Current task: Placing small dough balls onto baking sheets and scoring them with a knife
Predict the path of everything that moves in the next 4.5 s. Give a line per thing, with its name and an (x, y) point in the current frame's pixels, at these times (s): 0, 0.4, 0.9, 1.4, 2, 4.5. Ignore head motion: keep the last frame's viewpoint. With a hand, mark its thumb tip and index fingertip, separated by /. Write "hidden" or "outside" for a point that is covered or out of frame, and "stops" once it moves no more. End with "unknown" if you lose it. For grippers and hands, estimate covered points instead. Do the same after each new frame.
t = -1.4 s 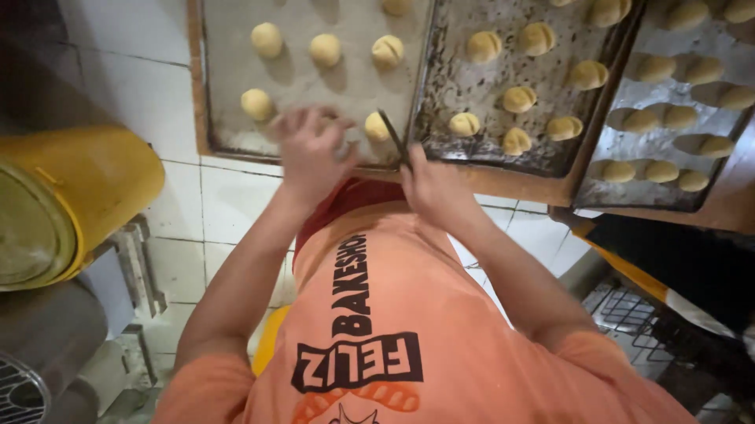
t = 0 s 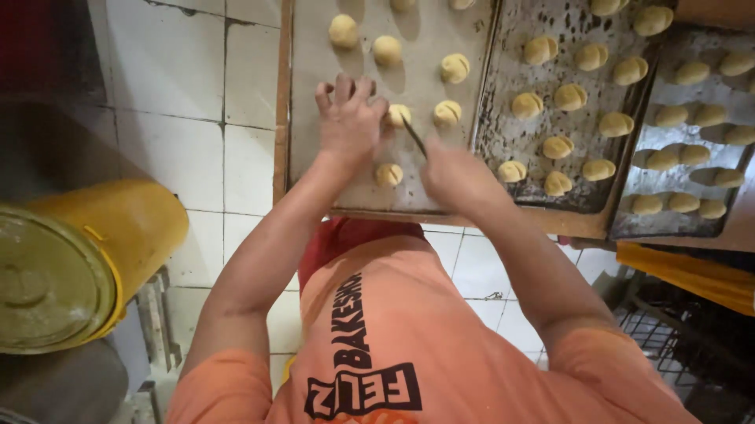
dark-bladed knife: (416, 139) (393, 41) outside outside (349, 26) hidden
paper-lined baking sheet with dough balls: (387, 100) (387, 100) (387, 100) (387, 100) (387, 100) (360, 76)
left hand: (390, 121)/(378, 111) (375, 74)/(373, 49) (387, 8)/outside outside (337, 54)/(328, 30) (269, 210)/(271, 179)
right hand: (430, 166)/(428, 159) (404, 75)/(407, 68) (417, 21)/(421, 25) (368, 17)/(381, 17) (358, 57)/(372, 57) (592, 146)/(616, 154)

